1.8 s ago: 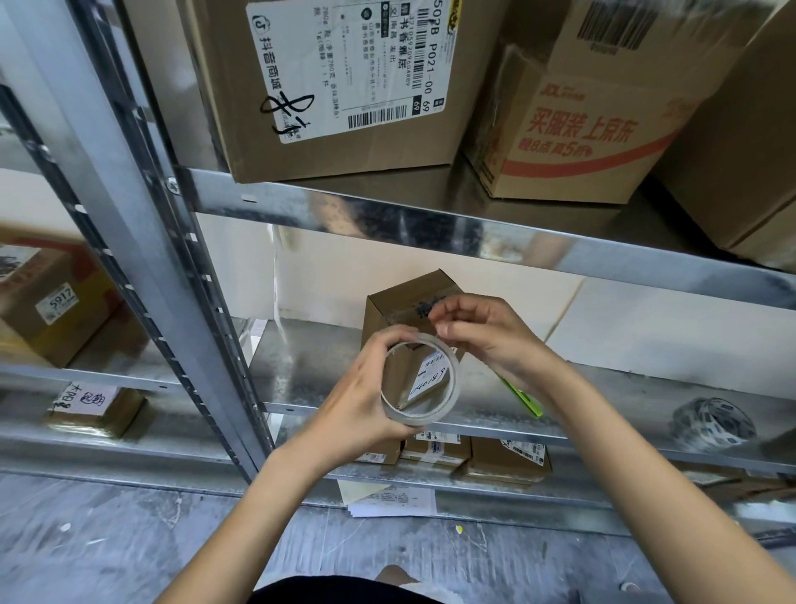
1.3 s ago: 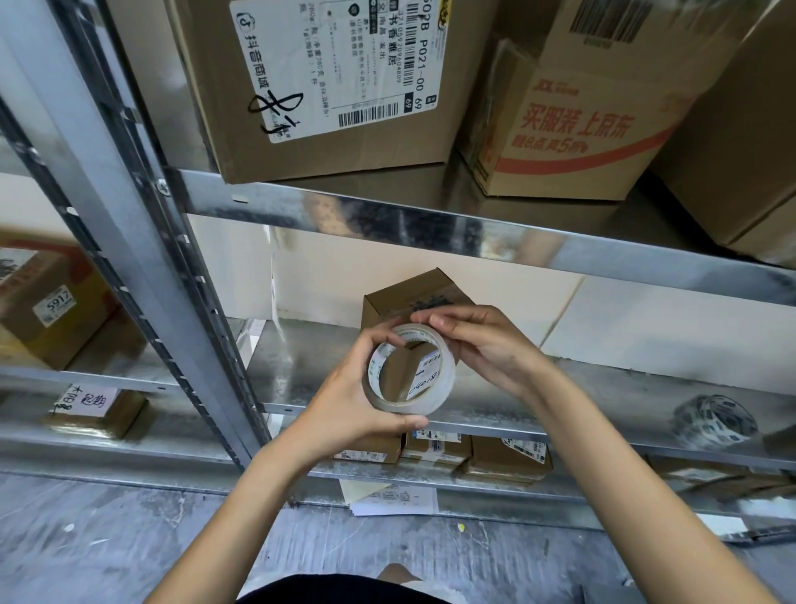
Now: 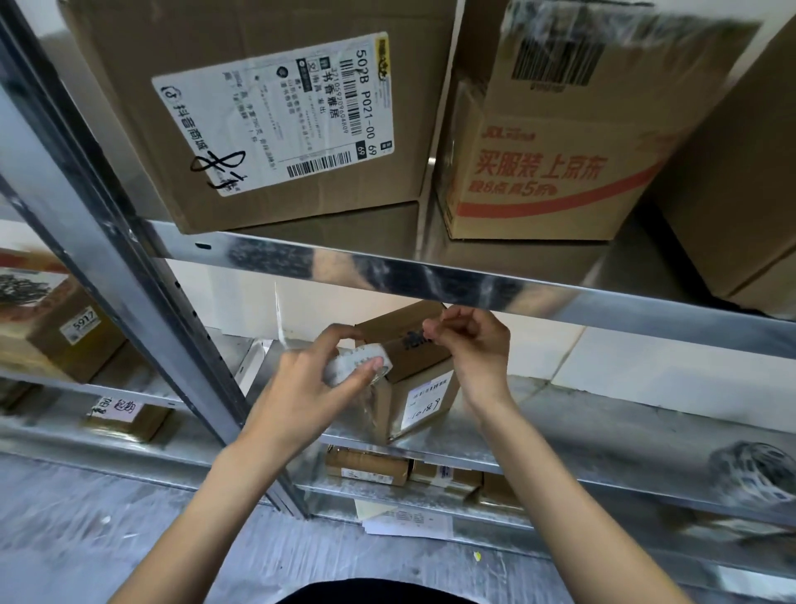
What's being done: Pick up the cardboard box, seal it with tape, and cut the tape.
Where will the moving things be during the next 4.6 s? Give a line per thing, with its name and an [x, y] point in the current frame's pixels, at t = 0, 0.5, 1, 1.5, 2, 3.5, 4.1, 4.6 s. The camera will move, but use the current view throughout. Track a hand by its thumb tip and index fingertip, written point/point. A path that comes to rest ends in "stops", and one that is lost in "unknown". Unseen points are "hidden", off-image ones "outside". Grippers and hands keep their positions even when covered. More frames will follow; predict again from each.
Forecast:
roll of clear tape: [357, 366] [368, 353] [371, 348] [374, 343] [377, 338] [330, 368] [339, 393] [347, 369]
left hand: [382, 360]/[362, 344] [392, 343]/[378, 329] [398, 331]/[385, 317] [399, 333]/[386, 318] [395, 335]/[375, 293] [301, 365]/[316, 345] [313, 402]/[327, 367] [361, 356]/[357, 364]
right hand: [428, 324]/[443, 319] [446, 297]/[460, 283] [448, 316]/[460, 322] [443, 313]/[455, 313] [458, 312]/[477, 301] [370, 372]/[398, 340] [362, 381]/[402, 326] [396, 371]/[443, 326]

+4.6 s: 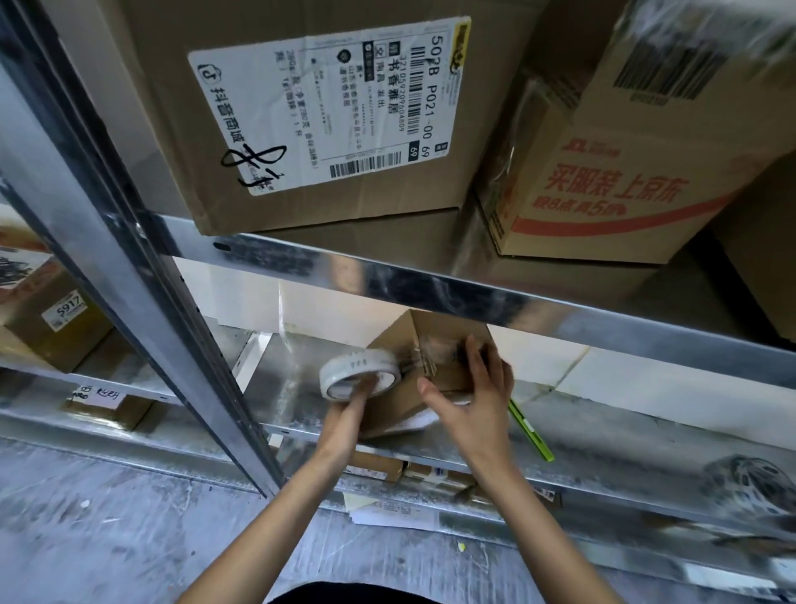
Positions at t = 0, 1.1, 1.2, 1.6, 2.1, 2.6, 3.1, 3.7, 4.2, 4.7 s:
small taped cardboard box with white label: [425, 374] [404, 385] [404, 385] [404, 385] [404, 385] [404, 385] [404, 385] [404, 385] [406, 377] [393, 374]
roll of clear tape: [359, 375] [414, 352] [416, 353] [378, 350] [378, 349] [331, 349] [303, 370] [308, 367] [308, 365] [371, 322]
left hand: [377, 363]/[369, 369] [394, 341]/[383, 304] [400, 344]/[384, 311] [358, 342]/[351, 330] [350, 344]/[345, 342] [266, 372]/[299, 342] [256, 381]/[283, 344] [274, 367]/[283, 339] [330, 362]/[360, 371] [344, 318]/[342, 317]
right hand: [417, 383]/[462, 335] [405, 391]/[457, 352] [403, 392]/[453, 353] [405, 392]/[455, 353] [393, 394]/[427, 353] [395, 398]/[425, 351] [387, 400]/[422, 350] [335, 401]/[374, 378] [329, 382]/[378, 355] [427, 348]/[436, 319]

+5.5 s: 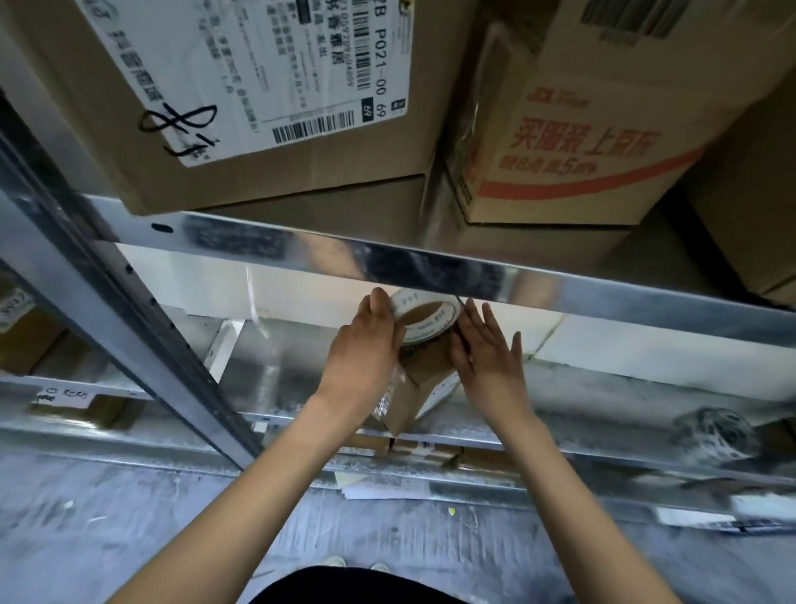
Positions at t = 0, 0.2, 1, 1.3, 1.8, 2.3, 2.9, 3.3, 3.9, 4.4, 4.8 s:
small taped cardboard box with white label: [420, 371] [421, 373] [412, 356] stops
roll of clear tape: [423, 318] [414, 321] [365, 393] [365, 414] [355, 432] [365, 427] [357, 418] [358, 423] [358, 428] [356, 431] [351, 434]
green utility knife: [502, 390] [502, 390] [502, 390] [502, 390] [502, 390] [493, 384] [420, 412] [394, 404] [411, 404] [402, 316] [403, 316]
left hand: [400, 318]/[384, 294] [391, 334]/[383, 324] [379, 378]/[372, 354] [377, 378]/[401, 335] [385, 399]/[409, 349] [384, 404]/[407, 350] [389, 412]/[406, 349] [389, 411]/[404, 347] [393, 416]/[377, 353] [384, 404]/[370, 379] [380, 396]/[374, 393]
right hand: [453, 336]/[456, 301] [455, 337]/[458, 304] [455, 335]/[456, 303] [420, 338]/[452, 303] [492, 330]/[519, 303] [511, 406]/[515, 404] [437, 423]/[411, 389] [423, 422]/[396, 375] [441, 417]/[422, 376] [423, 341]/[424, 329] [423, 342]/[423, 330]

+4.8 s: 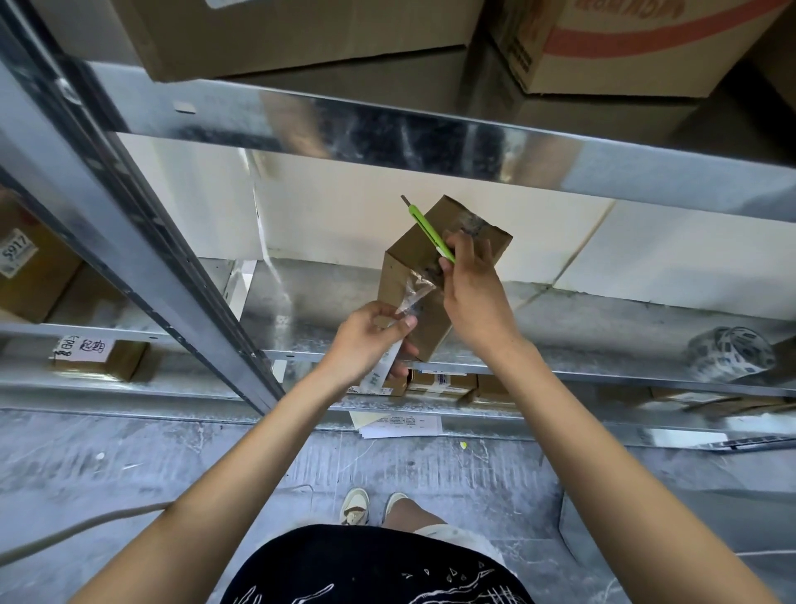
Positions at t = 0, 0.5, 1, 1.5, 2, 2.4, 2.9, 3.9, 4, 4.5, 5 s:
small taped cardboard box with white label: [438, 274] [438, 274] [438, 274] [438, 274] [438, 274] [438, 274] [438, 274] [438, 274] [438, 274] [438, 274] [438, 295]
roll of clear tape: [383, 357] [396, 354] [399, 351] [400, 352] [402, 357] [391, 365] [323, 343] [304, 302] [307, 308] stops
green utility knife: [432, 233] [449, 306] [450, 317] [438, 315] [454, 319] [473, 341] [447, 232] [558, 244] [527, 289] [516, 304] [516, 304]
left hand: [410, 319]/[402, 318] [404, 308]/[409, 308] [415, 314]/[425, 319] [414, 316]/[425, 319] [420, 313]/[426, 320] [408, 321]/[412, 330] [321, 303]/[327, 300] [281, 279]/[288, 287] [279, 285]/[276, 291] [311, 280]/[302, 263] [404, 279]/[398, 256]
right hand: [451, 262]/[450, 251] [468, 327]/[447, 292] [463, 330]/[443, 300] [451, 323]/[436, 306] [464, 319]/[443, 306] [480, 341]/[460, 333] [421, 279]/[461, 243] [546, 287]/[551, 282] [536, 323]/[538, 321] [508, 297]/[529, 285] [467, 284]/[447, 321]

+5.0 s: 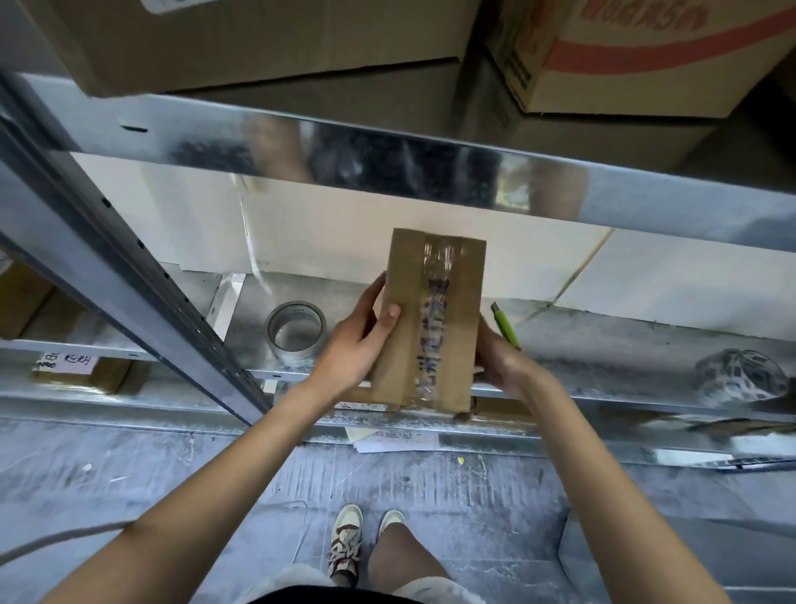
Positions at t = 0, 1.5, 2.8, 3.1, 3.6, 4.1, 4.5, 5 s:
small taped cardboard box with white label: [430, 321] [429, 343] [437, 317] [431, 324] [430, 326] [434, 331] [470, 375] [607, 542]
left hand: [394, 302]/[390, 276] [395, 289]/[396, 287] [412, 267]/[424, 285] [405, 279]/[409, 278] [407, 269]/[389, 274] [379, 256]/[396, 272] [382, 291]/[402, 308] [495, 461]/[497, 460]
right hand: [463, 305]/[441, 343] [440, 435]/[483, 348] [449, 287]/[444, 295] [435, 262]/[443, 241] [426, 383]/[423, 335] [405, 411]/[428, 355] [536, 392]/[569, 362] [694, 527]/[663, 510]

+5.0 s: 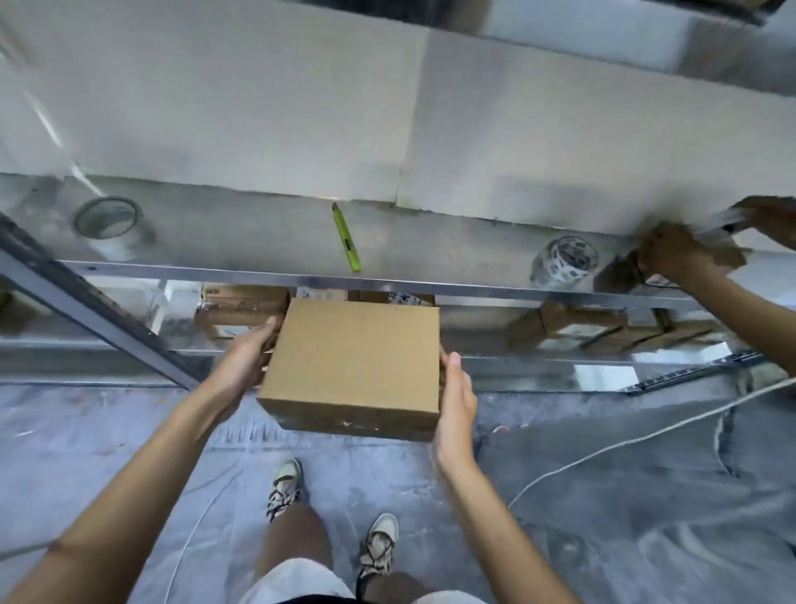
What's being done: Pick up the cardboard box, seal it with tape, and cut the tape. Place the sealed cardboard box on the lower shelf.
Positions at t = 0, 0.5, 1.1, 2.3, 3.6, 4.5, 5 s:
small taped cardboard box with white label: [354, 367] [434, 441] [499, 372] [446, 321] [516, 338] stops
small cardboard box with open flaps: hidden hidden hidden hidden outside outside [289, 213]
left hand: [279, 319]/[295, 326] [381, 409]/[385, 415] [464, 360]/[459, 351] [416, 334]/[400, 313] outside outside [211, 158]/[218, 136]
right hand: [446, 357]/[428, 350] [501, 418]/[473, 434] [530, 369]/[524, 378] [467, 328]/[478, 326] outside outside [239, 295]/[355, 243]

